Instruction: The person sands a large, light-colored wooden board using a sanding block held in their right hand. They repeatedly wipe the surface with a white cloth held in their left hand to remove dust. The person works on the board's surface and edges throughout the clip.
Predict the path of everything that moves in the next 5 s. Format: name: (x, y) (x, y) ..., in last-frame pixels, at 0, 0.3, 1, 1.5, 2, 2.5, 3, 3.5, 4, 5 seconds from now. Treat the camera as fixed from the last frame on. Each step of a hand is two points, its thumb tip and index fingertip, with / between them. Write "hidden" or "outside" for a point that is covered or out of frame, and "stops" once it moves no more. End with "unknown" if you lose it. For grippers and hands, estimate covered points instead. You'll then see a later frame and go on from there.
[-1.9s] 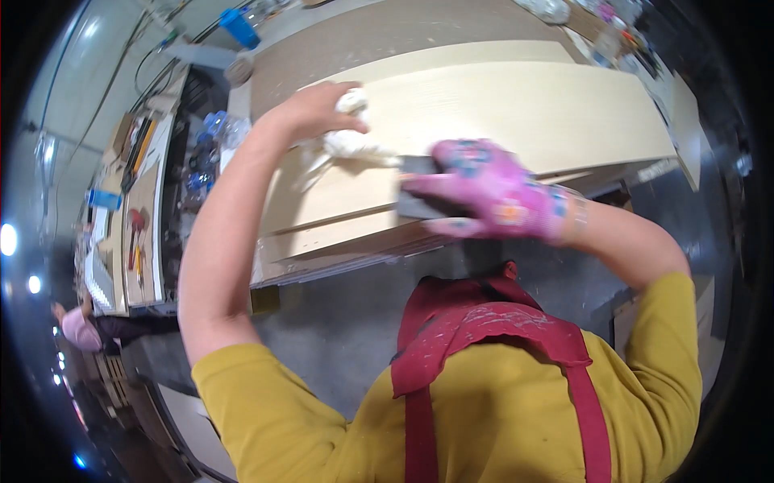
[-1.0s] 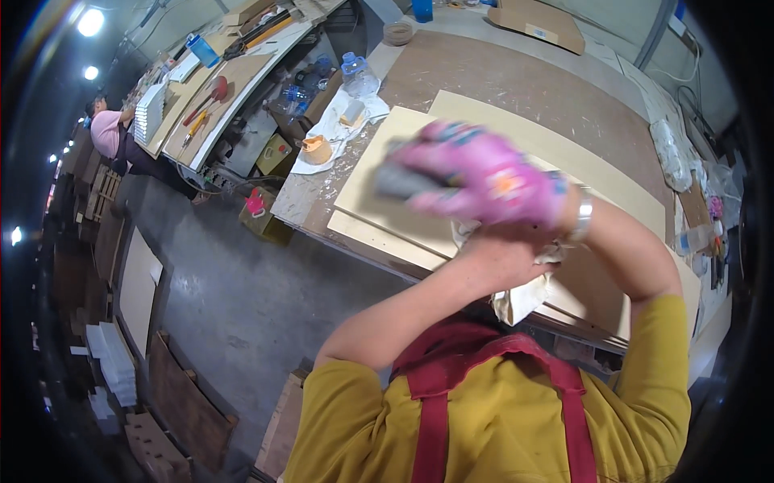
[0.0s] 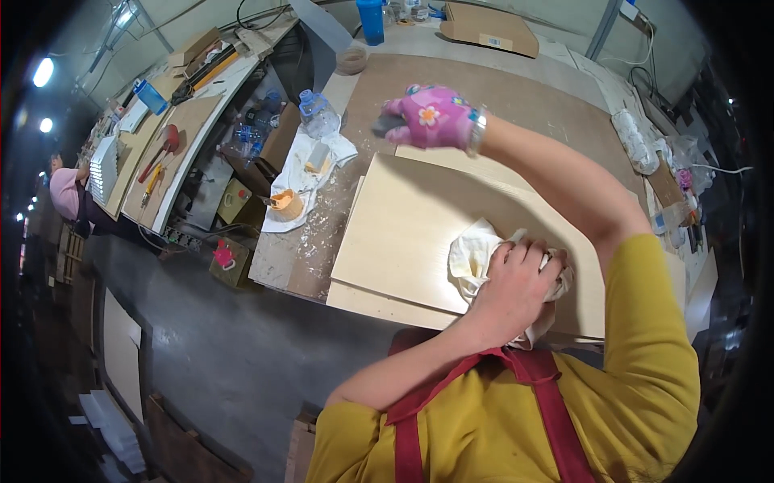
gray sanding block: (387, 124) (370, 121) (467, 115) (664, 271) (659, 271) (655, 276) (660, 275) (679, 313) (664, 242) (514, 179)
white cloth: (490, 263) (489, 263) (494, 272) (493, 270) (575, 265) (249, 218) (433, 186) (542, 248) (541, 262) (542, 281)
left hand: (543, 300)/(560, 254) (544, 296)/(558, 258) (541, 286)/(550, 248) (530, 267)/(529, 232) (589, 264)/(594, 228) (249, 214)/(252, 187) (446, 174)/(440, 156) (554, 235)/(557, 211) (537, 274)/(553, 252) (555, 337)/(579, 310)
right hand: (390, 145)/(388, 124) (366, 140)/(373, 126) (474, 132)/(468, 109) (673, 287)/(671, 267) (667, 283)/(665, 261) (670, 285)/(663, 263) (671, 295)/(670, 272) (688, 320)/(687, 298) (656, 254)/(657, 240) (518, 199)/(508, 172)

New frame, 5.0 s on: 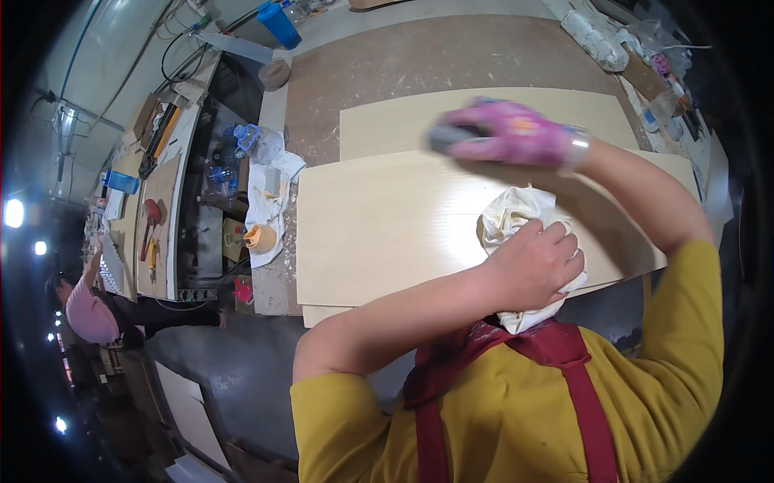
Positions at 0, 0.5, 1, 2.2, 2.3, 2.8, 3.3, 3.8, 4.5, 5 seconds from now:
gray sanding block: (452, 136) (554, 135) (710, 181) (736, 187) (736, 187) (672, 150) (699, 199) (685, 199) (691, 212) (693, 202)
white cloth: (522, 235) (529, 250) (354, 180) (429, 236) (476, 199) (459, 154) (440, 1) (446, 60) (458, 104) (615, 191)
light wooden board: (484, 223) (484, 223) (484, 223) (573, 165) (576, 164) (524, 138) (562, 49) (524, 100) (520, 133) (520, 118)
left hand: (553, 294)/(573, 260) (531, 274)/(556, 245) (363, 155)/(362, 141) (424, 172)/(428, 82) (482, 159)/(479, 88) (488, 114)/(458, 83) outside (467, 28)/(440, 26) (474, 89)/(459, 83) (628, 208)/(631, 176)
right hand: (460, 159)/(446, 130) (560, 159)/(557, 140) (718, 173)/(706, 166) unknown

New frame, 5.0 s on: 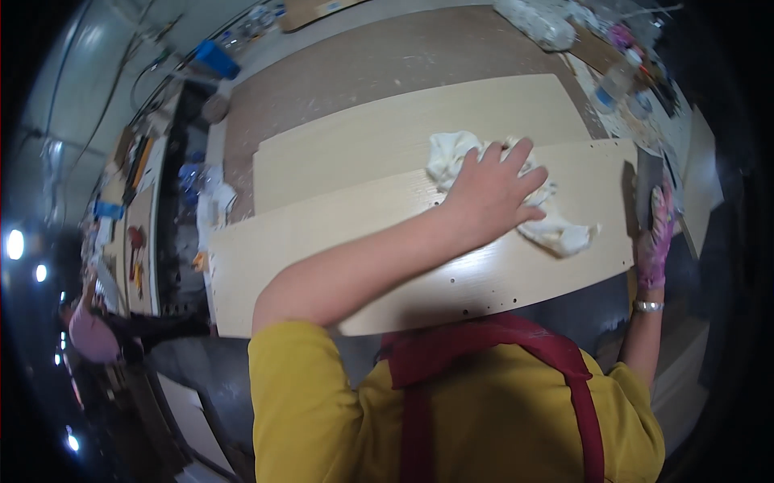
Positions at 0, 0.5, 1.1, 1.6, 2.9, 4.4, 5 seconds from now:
gray sanding block: (648, 187) (632, 190) (633, 173) (639, 177) (679, 236) (646, 201) (682, 246)
white cloth: (508, 193) (252, 383) (283, 203) (259, 392) (552, 177) (538, 162) (540, 157)
left hand: (529, 212)/(532, 171) (248, 377)/(240, 368) (291, 203)/(263, 189) (244, 378)/(248, 380) (563, 183)/(568, 154) (572, 157)/(563, 139) (574, 148)/(561, 130)
right hand: (658, 190)/(657, 168) (648, 197)/(637, 165) (647, 190)/(640, 164) (647, 197)/(645, 172) (687, 241)/(684, 221) (641, 205)/(646, 171) (672, 255)/(680, 226)

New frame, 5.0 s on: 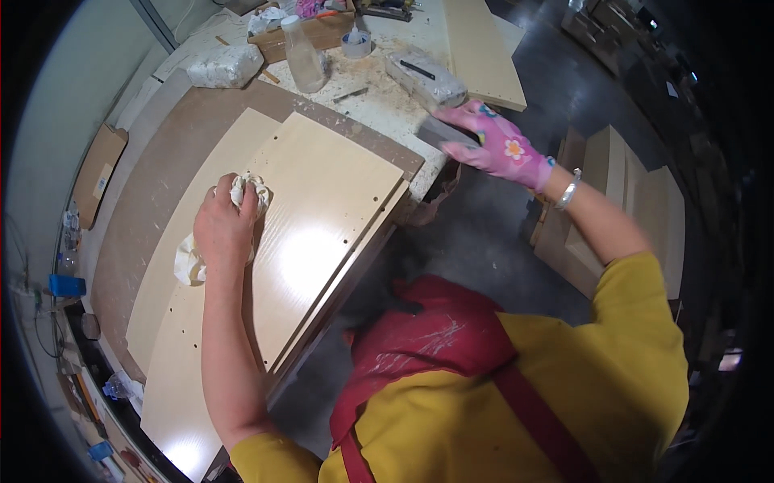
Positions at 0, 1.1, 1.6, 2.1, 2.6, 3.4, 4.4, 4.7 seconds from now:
gray sanding block: (445, 134) (358, 104) (266, 136) (215, 192) (167, 300) (142, 424) (176, 472) outside
white cloth: (227, 223) (225, 228) (223, 232) (202, 372) (201, 375) (206, 431) (213, 425) (225, 423)
left hand: (246, 186)/(233, 180) (248, 191)/(234, 186) (255, 191)/(240, 191) (227, 362)/(215, 354) (237, 353)/(220, 349) (230, 421)/(207, 415) (229, 413)/(204, 404) (235, 410)/(211, 397)
right hand: (437, 157)/(426, 120) (359, 127)/(356, 96) (263, 136)/(269, 116) (219, 206)/(222, 188) (181, 298)/(170, 279) (152, 431)/(138, 416) (181, 472)/(171, 467) (195, 481)/(184, 479)

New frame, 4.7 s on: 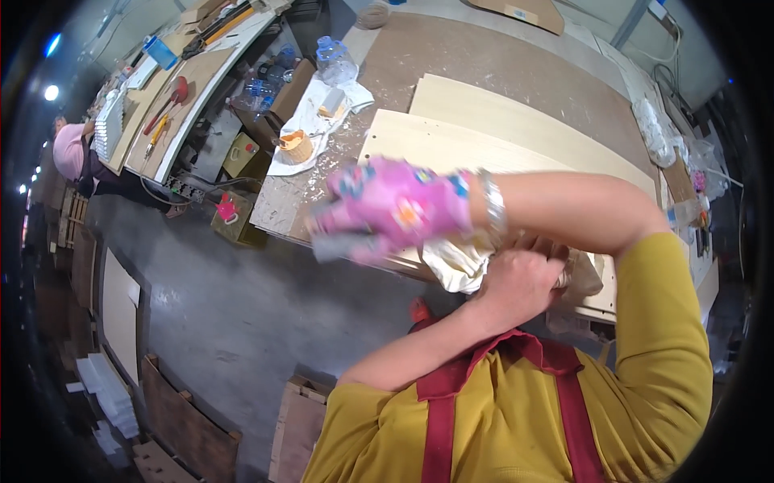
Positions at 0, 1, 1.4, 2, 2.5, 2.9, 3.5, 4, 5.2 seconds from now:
gray sanding block: (339, 239) (357, 138) (548, 182) (490, 309) (575, 328) (631, 310) (674, 342) (659, 320) (673, 292)
white cloth: (484, 266) (488, 249) (374, 155) (380, 140) (363, 131) (556, 175) (548, 170) (550, 174) (569, 250)
left hand: (549, 290)/(551, 256) (551, 290)/(556, 262) (427, 139)/(408, 107) (397, 150)/(400, 107) (383, 135)/(398, 104) (583, 184)/(575, 167) (573, 175)/(569, 160) (570, 175)/(568, 162) (583, 288)/(595, 262)
right hand: (346, 234)/(322, 204) (374, 157)/(357, 137) (545, 217)/(528, 159) (492, 327)/(463, 299) (551, 350)/(566, 310) (610, 324)/(636, 302) (660, 335)/(674, 331) (662, 333)/(679, 325) (674, 300)/(683, 281)

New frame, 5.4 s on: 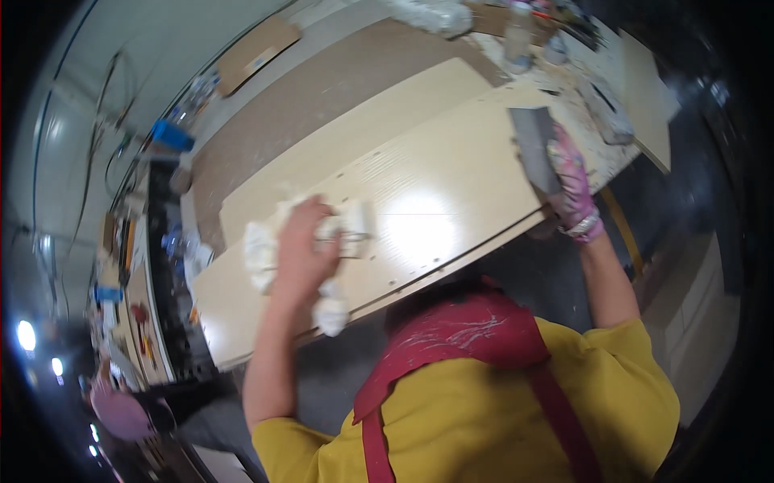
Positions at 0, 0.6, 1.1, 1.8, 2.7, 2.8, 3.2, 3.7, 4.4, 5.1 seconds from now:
gray sanding block: (535, 147) (511, 121) (639, 101) (566, 99) (560, 127) (533, 85) (532, 78) (522, 63) stops
white cloth: (308, 248) (281, 204) (261, 287) (332, 255) (443, 134) stops
light wooden board with drilled holes: (387, 217) (395, 177) (488, 164) (424, 201) (433, 200) stops
left hand: (341, 241)/(328, 210) (290, 195)/(289, 190) (260, 303)/(244, 266) (337, 246)/(334, 231) (466, 132)/(440, 108) (465, 129)/(439, 106) stops
right hand: (550, 146)/(538, 117) (529, 122)/(509, 98) (662, 109)/(642, 88) (576, 95)/(565, 78) (558, 142)/(559, 110) (537, 102)/(535, 83) (531, 91)/(533, 76) (520, 71)/(521, 60) (519, 70)/(524, 66) (516, 78)/(514, 61)

